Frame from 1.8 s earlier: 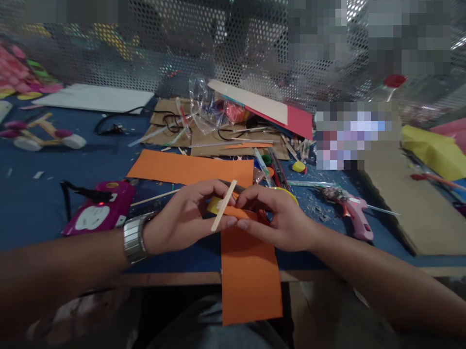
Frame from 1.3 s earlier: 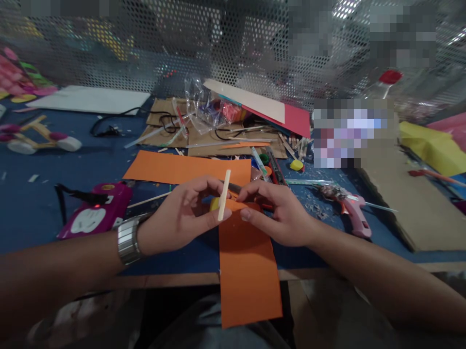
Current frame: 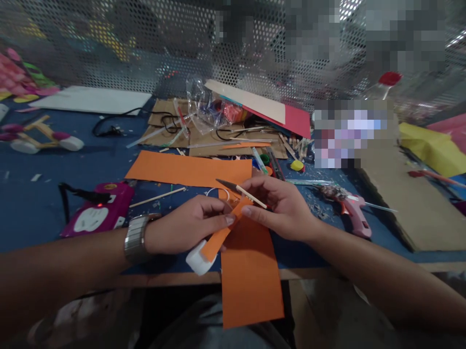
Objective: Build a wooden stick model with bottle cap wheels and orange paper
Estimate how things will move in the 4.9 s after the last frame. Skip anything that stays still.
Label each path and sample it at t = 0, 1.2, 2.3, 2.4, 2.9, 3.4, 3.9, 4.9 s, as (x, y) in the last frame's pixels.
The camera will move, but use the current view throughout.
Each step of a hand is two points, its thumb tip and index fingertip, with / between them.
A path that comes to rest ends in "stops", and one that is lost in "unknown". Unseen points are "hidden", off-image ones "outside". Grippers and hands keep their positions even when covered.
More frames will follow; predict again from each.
wooden stick model with bottle cap wheels: (227, 225) (227, 231) (230, 237) (233, 237) (237, 229) (241, 227) (241, 226) (236, 218)
left hand: (246, 221)/(229, 232) (242, 224)/(221, 239) (235, 236)/(229, 239) (237, 236)/(235, 238) (232, 230)/(237, 230) (239, 228)/(240, 229) (240, 227)/(237, 229) (233, 221)/(232, 215)
right hand: (236, 212)/(236, 191) (238, 215)/(232, 196) (232, 226)/(227, 209) (232, 227)/(229, 220) (234, 228)/(229, 208) (232, 226)/(230, 180) (233, 222)/(230, 179) (251, 184)/(246, 182)

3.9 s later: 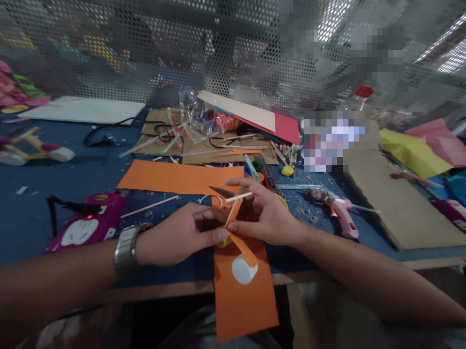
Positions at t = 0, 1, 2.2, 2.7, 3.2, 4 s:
wooden stick model with bottle cap wheels: (234, 233) (230, 225) (219, 228) (221, 233) (216, 218) (212, 220)
wide orange paper sheet: (182, 178) (182, 178) (182, 178) (188, 177) (221, 131) (202, 164)
left hand: (233, 234)/(230, 236) (226, 228)/(225, 222) (229, 238)/(225, 237) (229, 253)/(224, 248) (224, 223)/(228, 219) (220, 221)/(230, 214)
right hand: (226, 230)/(223, 186) (243, 191)/(239, 189) (239, 202)/(236, 185) (242, 192)/(236, 170) (253, 181)/(262, 141) (246, 201)/(243, 205)

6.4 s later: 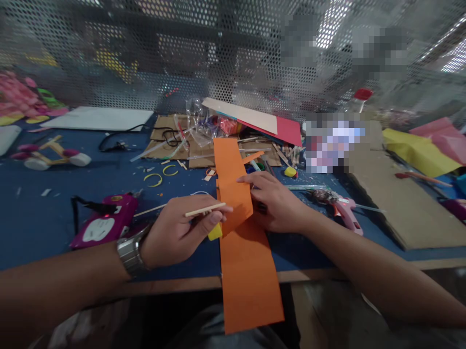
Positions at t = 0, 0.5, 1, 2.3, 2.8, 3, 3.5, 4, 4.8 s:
wooden stick model with bottle cap wheels: (211, 217) (213, 222) (212, 224) (209, 223) (210, 223) (212, 223) (212, 227) (216, 229) (218, 227)
short orange paper strip: hidden hidden hidden (246, 215) (237, 220) (234, 220) (232, 225) (234, 231) (239, 229)
left hand: (222, 213)/(232, 216) (223, 218)/(233, 220) (225, 220)/(236, 223) (227, 219)/(224, 232) (234, 227)/(216, 248) (237, 233)/(217, 244) (233, 230)/(213, 246) (234, 234)/(230, 230) (233, 231)/(232, 232)
right hand: (251, 208)/(250, 210) (245, 205)/(244, 210) (251, 207)/(247, 212) (254, 221)/(252, 215) (239, 233)/(242, 231) (241, 231)/(234, 229) (240, 235)/(230, 231) (232, 239)/(234, 234) (236, 235)/(243, 238)

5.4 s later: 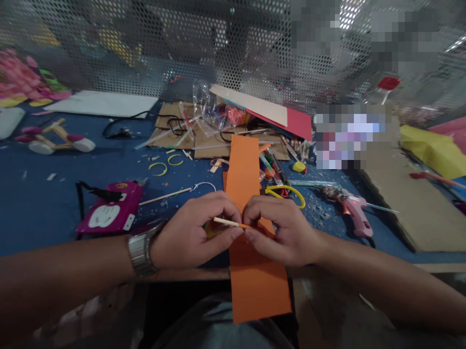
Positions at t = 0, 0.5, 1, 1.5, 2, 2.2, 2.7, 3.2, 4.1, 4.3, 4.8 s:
short orange paper strip: (246, 227) (252, 216) (245, 219) (244, 222) (258, 225) (261, 222) (262, 220) (265, 216) (259, 220) stops
left hand: (240, 226)/(238, 229) (238, 222)/(235, 226) (239, 224)/(236, 224) (241, 229)/(244, 221) (239, 226)/(241, 223) (239, 224)/(241, 221) (240, 224)/(239, 220) (241, 226)/(239, 218) (242, 226)/(235, 224) (243, 232)/(238, 221) (242, 228)/(239, 229)
right hand: (242, 233)/(249, 236) (242, 230)/(245, 224) (247, 226)/(246, 235) (246, 226)/(252, 242) (236, 241)/(247, 228) (238, 234)/(246, 224) (243, 228)/(248, 222) (247, 225)/(254, 219) (243, 230)/(249, 224) (244, 227)/(250, 223) (242, 233)/(248, 226)

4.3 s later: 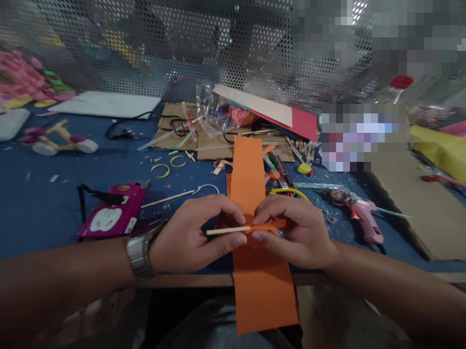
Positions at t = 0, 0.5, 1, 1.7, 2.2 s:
left hand: (249, 238)/(243, 227) (247, 235)/(244, 235) (248, 235)/(243, 233) (248, 236)/(246, 238) (252, 239)/(248, 236)
right hand: (249, 234)/(256, 229) (247, 240)/(253, 232) (248, 235)/(254, 234) (248, 237)/(252, 237) (250, 239)/(254, 240)

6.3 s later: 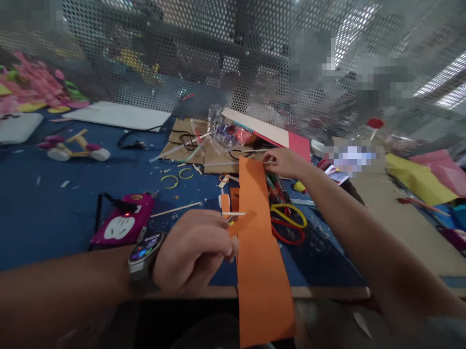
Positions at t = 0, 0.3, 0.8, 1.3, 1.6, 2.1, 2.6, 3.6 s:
short orange paper strip: (242, 222) (209, 175) (206, 169) (221, 181) (224, 185) (228, 190) stops
long thin orange paper strip: hidden hidden (276, 152) (322, 150) (295, 201) (268, 211) (261, 211) (247, 217)
left hand: (228, 249)/(236, 266) (212, 207)/(223, 210) (226, 198)/(227, 175) (239, 217)/(237, 191) (240, 217)/(238, 198) (245, 222)/(241, 207) (247, 216)/(241, 207) (246, 215)/(241, 210)
right hand: (264, 169)/(259, 165) (265, 168)/(262, 167) (277, 157)/(269, 156) (288, 155)/(287, 154) (283, 200)/(276, 192) (263, 221)/(275, 216) (252, 222)/(253, 214) (256, 220)/(248, 224)

